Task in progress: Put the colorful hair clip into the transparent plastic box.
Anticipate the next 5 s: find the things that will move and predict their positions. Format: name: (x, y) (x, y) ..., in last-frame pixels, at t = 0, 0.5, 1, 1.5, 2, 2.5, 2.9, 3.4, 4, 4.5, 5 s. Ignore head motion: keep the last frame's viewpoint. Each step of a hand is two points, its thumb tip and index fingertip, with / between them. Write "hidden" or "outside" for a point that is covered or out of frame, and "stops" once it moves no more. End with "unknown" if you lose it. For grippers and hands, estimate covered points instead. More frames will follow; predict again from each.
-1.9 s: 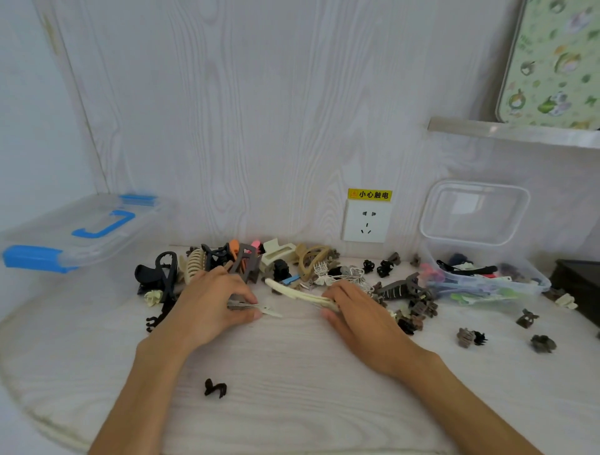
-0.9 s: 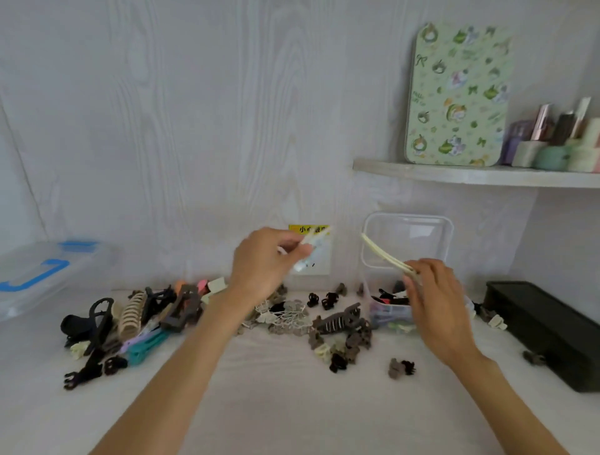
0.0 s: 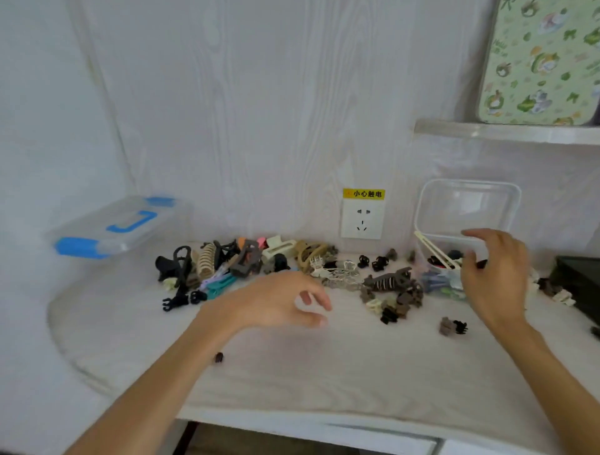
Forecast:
teal and lilac long hair clips: (218, 284) (218, 284) (218, 284) (220, 278) (219, 269) (217, 233) (402, 226) (477, 266) (490, 268) stops
small blue hair clip: hidden (284, 271) (283, 272) (286, 265) (288, 257) (300, 233) (481, 240) hidden hidden hidden hidden
small black curved claw clip: (218, 357) (237, 331) (260, 347) stops
large gray rectangular claw clip: (247, 259) (247, 259) (247, 259) (247, 259) (247, 259) (247, 259) (247, 259) (247, 259) (247, 259) (259, 266) (269, 269)
small brown claw clip: hidden (277, 278) (277, 278) (292, 276) (293, 283) (294, 291) stops
left hand: (331, 322)/(337, 311) (236, 331)/(247, 323) (225, 277)/(206, 267) (216, 277)/(213, 271) (214, 263)/(213, 254) (196, 233)/(197, 230) (385, 222)/(385, 217) (460, 256)/(451, 256) (246, 248)/(246, 239) (222, 263)/(218, 257) (226, 267)/(218, 262)
right hand: (472, 252)/(465, 235) (298, 272)/(285, 259) (285, 275)/(279, 263) (285, 276)/(279, 270) (289, 264)/(285, 244) (298, 239)/(299, 226) (484, 248)/(476, 234) (506, 270)/(497, 252) (334, 273)/(321, 262) (238, 279)/(253, 274) (243, 277)/(260, 266)

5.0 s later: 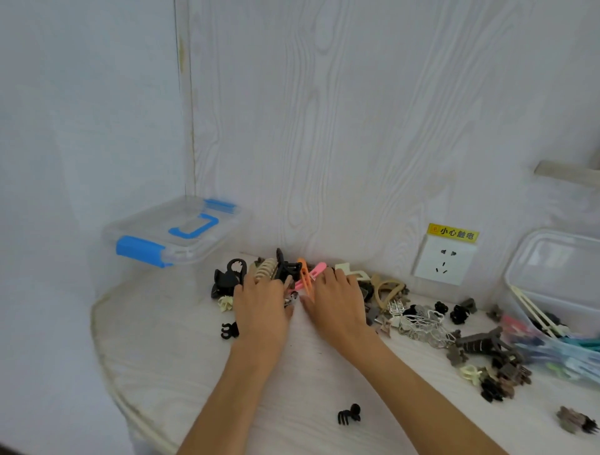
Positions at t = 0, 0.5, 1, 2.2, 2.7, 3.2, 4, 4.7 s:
long orange hair clip: (305, 274) (330, 262) (539, 278) (570, 333) stops
black and dusty pink slim hair clips: (290, 299) (299, 294) (325, 267) hidden hidden hidden hidden hidden
long pink hair clip: (312, 275) (312, 275) (312, 275) (312, 275) (312, 275) (312, 275) (304, 280) (298, 285)
large gray rectangular claw clip: (346, 306) (365, 316) stops
left hand: (293, 293)/(282, 286) (295, 287)/(295, 285) (330, 273)/(331, 255) (551, 317)/(521, 328) (509, 281)/(500, 277) (211, 294)/(217, 298) (242, 298)/(236, 297) (178, 293)/(207, 293)
right hand: (305, 305)/(324, 296) (348, 258)/(351, 266) (579, 285)/(564, 284) outside/(580, 329) (567, 311)/(551, 308) (324, 308)/(320, 294) (319, 284)/(315, 287) (321, 299)/(318, 295)

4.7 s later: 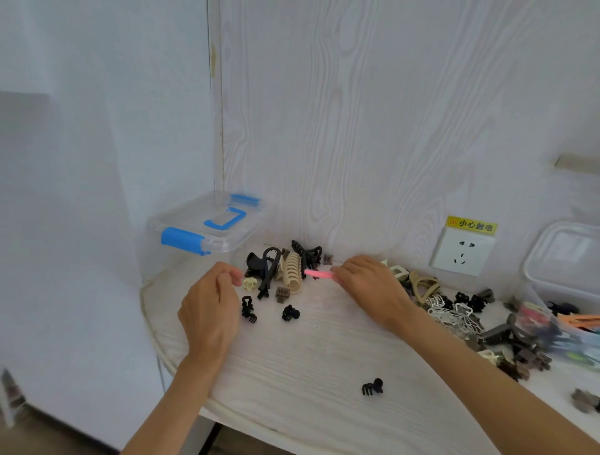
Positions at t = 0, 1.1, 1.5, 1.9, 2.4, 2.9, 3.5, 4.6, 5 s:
long pink hair clip: (321, 274) (402, 286) (406, 295) (417, 291) (470, 267) outside outside outside outside
slim brown hair clip: hidden hidden (343, 299) (348, 292) (381, 245) outside hidden hidden hidden
thin dark hair clip: hidden hidden hidden hidden hidden hidden hidden (311, 262) (365, 267)
left hand: (216, 278)/(241, 279) (323, 273)/(324, 272) (327, 290)/(333, 285) (341, 288)/(336, 288) (373, 251)/(373, 243) (584, 294)/(583, 285) outside/(595, 313) (295, 259)/(305, 249) (347, 242)/(341, 240)
right hand: (342, 287)/(339, 283) (409, 291)/(405, 298) (414, 300)/(406, 296) (425, 295)/(419, 294) (486, 275)/(472, 264) outside outside (313, 263)/(316, 269) (384, 270)/(379, 271)

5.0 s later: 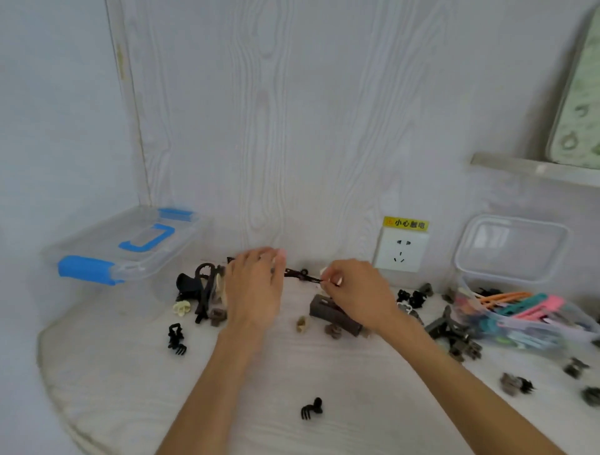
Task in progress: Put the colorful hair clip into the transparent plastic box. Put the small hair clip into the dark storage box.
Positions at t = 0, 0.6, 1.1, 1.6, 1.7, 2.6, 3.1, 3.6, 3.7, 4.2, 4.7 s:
thin dark hair clip: (304, 276) (500, 291) hidden hidden hidden hidden hidden hidden hidden hidden hidden
dark translucent storage box: outside outside outside outside outside (330, 350) (338, 354) (341, 358) (339, 358) (317, 365) (250, 360)
left hand: (282, 252)/(279, 250) (486, 288)/(487, 283) (525, 297)/(511, 285) (509, 324)/(511, 304) (511, 323)/(512, 299) (281, 364)/(292, 309) (297, 362)/(298, 349) (299, 359)/(299, 331) (302, 350)/(307, 320) (270, 283)/(274, 274) (190, 234)/(201, 250)
right hand: (323, 278)/(319, 278) (524, 307)/(522, 296) outside outside outside (335, 369)/(324, 307) (370, 363)/(346, 323) (372, 363)/(353, 324) (372, 363)/(357, 302) (364, 337)/(399, 262) (321, 328)/(318, 312)

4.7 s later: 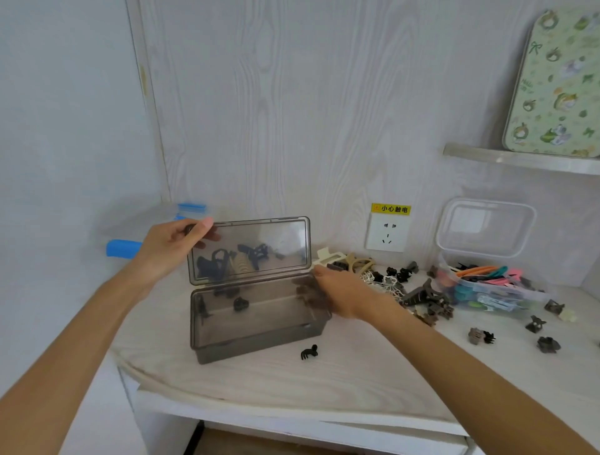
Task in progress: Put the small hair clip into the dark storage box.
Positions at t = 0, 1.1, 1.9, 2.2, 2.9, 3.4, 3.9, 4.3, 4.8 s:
dark translucent storage box: (260, 314) (330, 293) stops
small black curved claw clip: (309, 352) (309, 352) (309, 352) (321, 342) (374, 319) (312, 270) hidden hidden hidden
small taupe and black claw clips: (481, 336) (481, 336) (481, 336) (481, 336) (454, 309) (362, 267) hidden hidden hidden
left hand: (211, 218)/(219, 231) (299, 286)/(275, 242) (305, 310)/(295, 280) (334, 346)/(333, 333) (385, 318)/(385, 306) (319, 273)/(312, 261) (374, 296)/(380, 283) (424, 332)/(409, 321) (439, 319)/(433, 302)
right hand: (318, 295)/(316, 284) (356, 291)/(349, 266) (391, 298)/(391, 276) (443, 326)/(471, 299) (440, 305)/(450, 307) (347, 265)/(348, 259) (438, 295)/(433, 290) (422, 314)/(427, 288) (427, 317)/(431, 308)

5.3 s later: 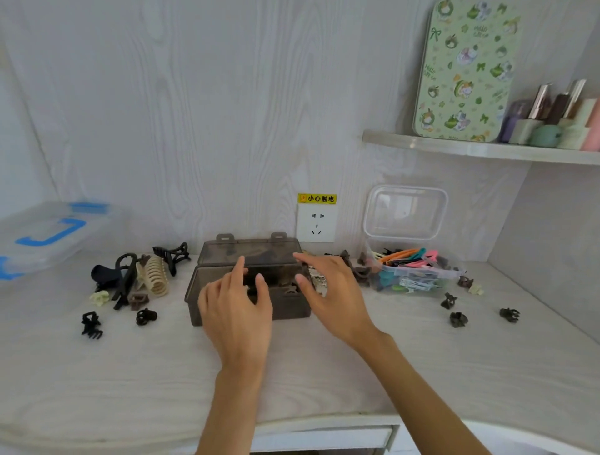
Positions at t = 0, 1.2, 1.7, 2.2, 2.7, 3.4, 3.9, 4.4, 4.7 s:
small black toothed claw clips: (92, 325) (92, 325) (92, 325) (92, 325) (92, 325) (92, 325) (88, 323) (90, 331) (105, 318)
small black round claw clip: (146, 316) (146, 316) (146, 316) (146, 316) (146, 316) (146, 316) (138, 323) (130, 330) (183, 306)
small brown square claw clip: (139, 300) (139, 300) (139, 300) (139, 300) (139, 300) (139, 300) (135, 313) (130, 328) (176, 302)
left hand: (257, 277)/(242, 259) (258, 274)/(256, 259) (317, 287)/(311, 272) (323, 281)/(315, 276) (263, 258)/(254, 254) (217, 273)/(219, 269) (105, 322)/(84, 301) (112, 319)/(98, 324) (125, 319)/(125, 307)
right hand: (297, 274)/(295, 252) (298, 271)/(299, 260) (345, 276)/(342, 255) (348, 289)/(347, 274) (345, 287)/(344, 275) (258, 264)/(255, 250) (129, 324)/(122, 292) (119, 332)/(124, 317) (164, 308)/(161, 293)

